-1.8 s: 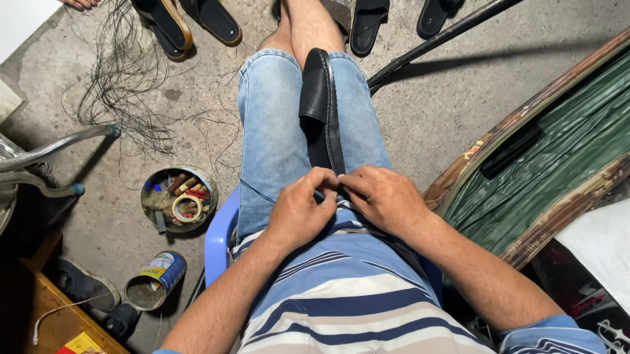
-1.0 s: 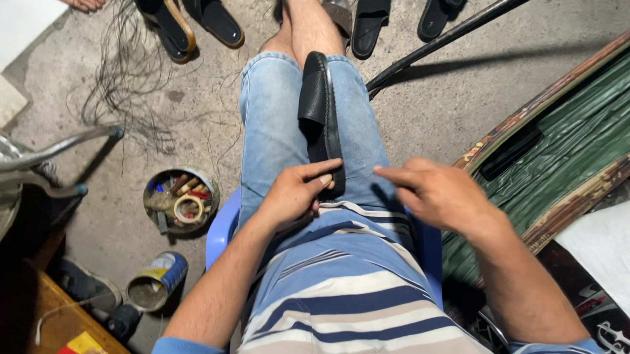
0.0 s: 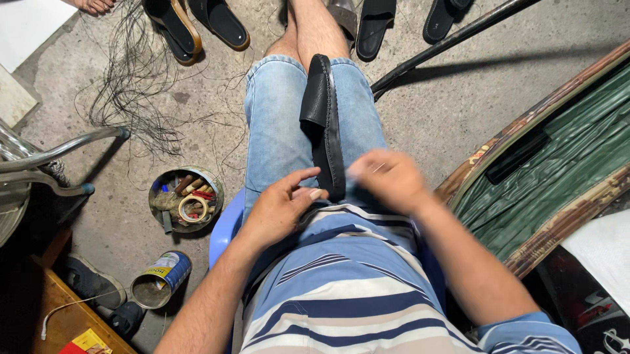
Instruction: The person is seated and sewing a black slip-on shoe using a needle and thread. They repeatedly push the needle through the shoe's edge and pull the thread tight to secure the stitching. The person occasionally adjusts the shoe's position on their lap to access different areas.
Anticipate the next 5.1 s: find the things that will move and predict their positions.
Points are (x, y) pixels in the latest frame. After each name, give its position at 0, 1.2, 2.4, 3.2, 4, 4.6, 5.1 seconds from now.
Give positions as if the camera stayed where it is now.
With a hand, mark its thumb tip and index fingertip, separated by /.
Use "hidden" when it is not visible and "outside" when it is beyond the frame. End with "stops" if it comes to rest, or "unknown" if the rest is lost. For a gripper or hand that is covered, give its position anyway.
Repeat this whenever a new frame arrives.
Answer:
black leather slide sandal: (323, 126) (327, 127) (285, 125) (273, 108) (267, 108) (265, 111) (310, 104)
wooden-handled sewing awl: (374, 169) (375, 171) (351, 169) (346, 153) (340, 142) (341, 140) (383, 92)
left hand: (317, 194)/(318, 169) (318, 178)/(327, 161) (211, 172)/(236, 193) (208, 91)/(199, 68) (179, 104)/(173, 78) (173, 109)/(170, 89) (263, 157)/(256, 136)
right hand: (349, 166)/(349, 163) (356, 178)/(352, 174) (326, 159)/(330, 146) (324, 142)/(325, 129) (315, 133)/(314, 122) (314, 133)/(313, 121) (376, 56)/(367, 41)

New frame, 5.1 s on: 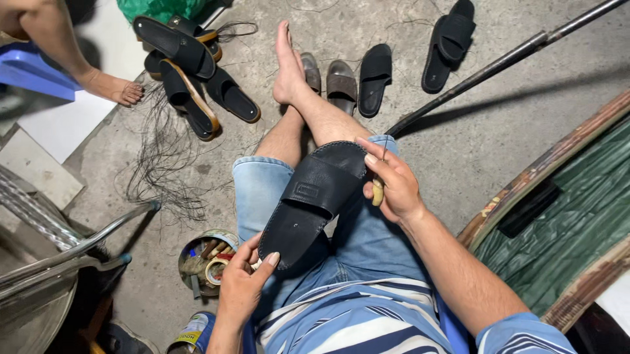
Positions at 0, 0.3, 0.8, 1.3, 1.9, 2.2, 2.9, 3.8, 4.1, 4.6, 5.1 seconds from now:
black leather slide sandal: (313, 204) (316, 203) (327, 204) (263, 155) (268, 149) (320, 199) (321, 196) (321, 190) stops
wooden-handled sewing awl: (378, 187) (381, 187) (387, 187) (464, 195) (342, 261) (371, 262) (352, 224) (348, 254) (347, 248) stops
black sewing thread: hidden hidden hidden hidden hidden hidden hidden (268, 288) (269, 286) (273, 286) (323, 257)
left hand: (274, 256)/(267, 232) (282, 256)/(275, 235) (309, 265)/(307, 236) (276, 245)/(267, 221) (271, 253)/(272, 231) (288, 326)/(307, 322) (337, 312)/(328, 270) (340, 261)/(336, 258) (337, 259)/(335, 255) (346, 256)/(345, 254) (317, 280)/(316, 276)
right hand: (367, 158)/(359, 142) (370, 162)/(361, 140) (378, 164)/(364, 136) (436, 176)/(435, 158) (286, 267)/(303, 267) (329, 270)/(354, 241) (328, 236)/(347, 212) (363, 261)/(348, 252) (366, 253)/(349, 248) stops

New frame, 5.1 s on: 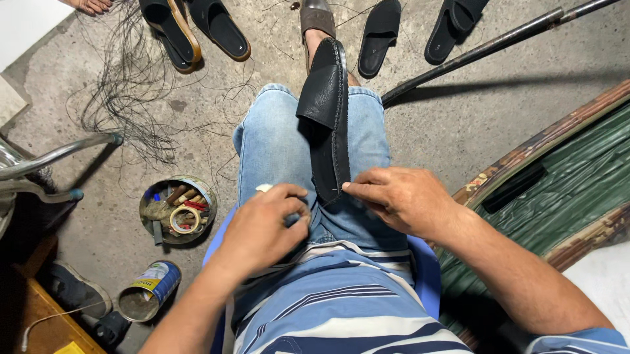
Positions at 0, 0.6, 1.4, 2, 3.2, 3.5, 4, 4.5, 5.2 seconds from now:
wooden-handled sewing awl: (345, 189) (348, 190) (366, 193) (513, 129) (346, 184) (339, 187) (343, 188) (340, 189) (347, 194)
black sewing thread: (317, 197) (250, 205) (249, 209) (337, 185) (256, 188) (244, 187) (257, 197) (316, 198) (251, 198)
left hand: (307, 219)/(305, 216) (329, 197)/(344, 173) (328, 205)/(322, 164) (305, 203)/(312, 191) (140, 177)/(138, 183) (321, 207)/(318, 191) (335, 198)/(335, 195) (313, 214)/(310, 214) (325, 200)/(343, 179)
right hand: (362, 199)/(350, 192) (363, 207)/(345, 193) (351, 200)/(346, 202) (544, 82)/(541, 84) (366, 197)/(339, 180) (358, 194)/(337, 187) (360, 202)/(343, 191) (352, 201)/(342, 192) (361, 209)/(342, 192)

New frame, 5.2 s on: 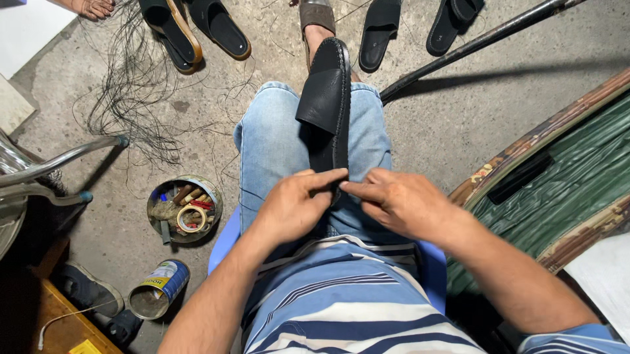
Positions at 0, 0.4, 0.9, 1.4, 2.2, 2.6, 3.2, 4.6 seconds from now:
black leather slide sandal: (327, 116) (325, 119) (325, 118) (328, 121) (330, 119) (328, 119) (327, 113) (323, 143)
wooden-handled sewing awl: (348, 189) (385, 180) (354, 195) (371, 174) (384, 175) (355, 172) (347, 181) (341, 207)
black sewing thread: (254, 195) (349, 185) (322, 196) (335, 187) (344, 184) (274, 180) (262, 184) (260, 208)
left hand: (327, 195)/(345, 174) (321, 190)/(332, 169) (323, 200)/(319, 176) (313, 208)/(321, 196) (319, 194)/(330, 178) (195, 176)/(198, 180) (337, 196)/(332, 192) (335, 227)/(342, 223)
right hand: (363, 203)/(343, 187) (358, 188)/(355, 179) (328, 200)/(322, 191) (364, 181)/(356, 162) (364, 184)/(353, 179) (366, 182)/(347, 171) (367, 188)/(344, 180) (347, 218)/(340, 210)

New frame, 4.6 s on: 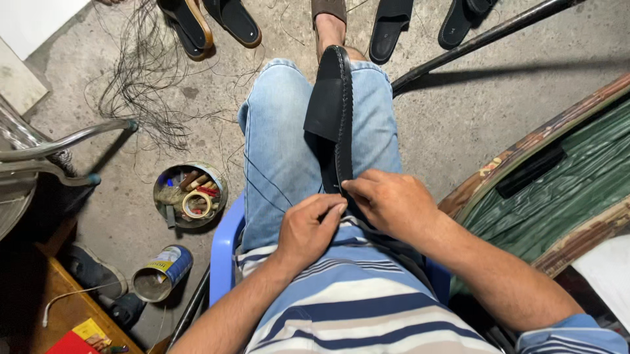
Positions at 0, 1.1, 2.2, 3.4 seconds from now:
wooden-handled sewing awl: (346, 187) (399, 170) (499, 125) (358, 182)
black sewing thread: (266, 184) (373, 174) (351, 183) (287, 187)
left hand: (341, 205)/(348, 201) (345, 184)/(359, 163) (324, 208)/(329, 190) (194, 185)/(178, 192)
right hand: (353, 198)/(345, 190) (426, 187)/(392, 170) (480, 109)/(495, 83) (372, 190)/(355, 180)

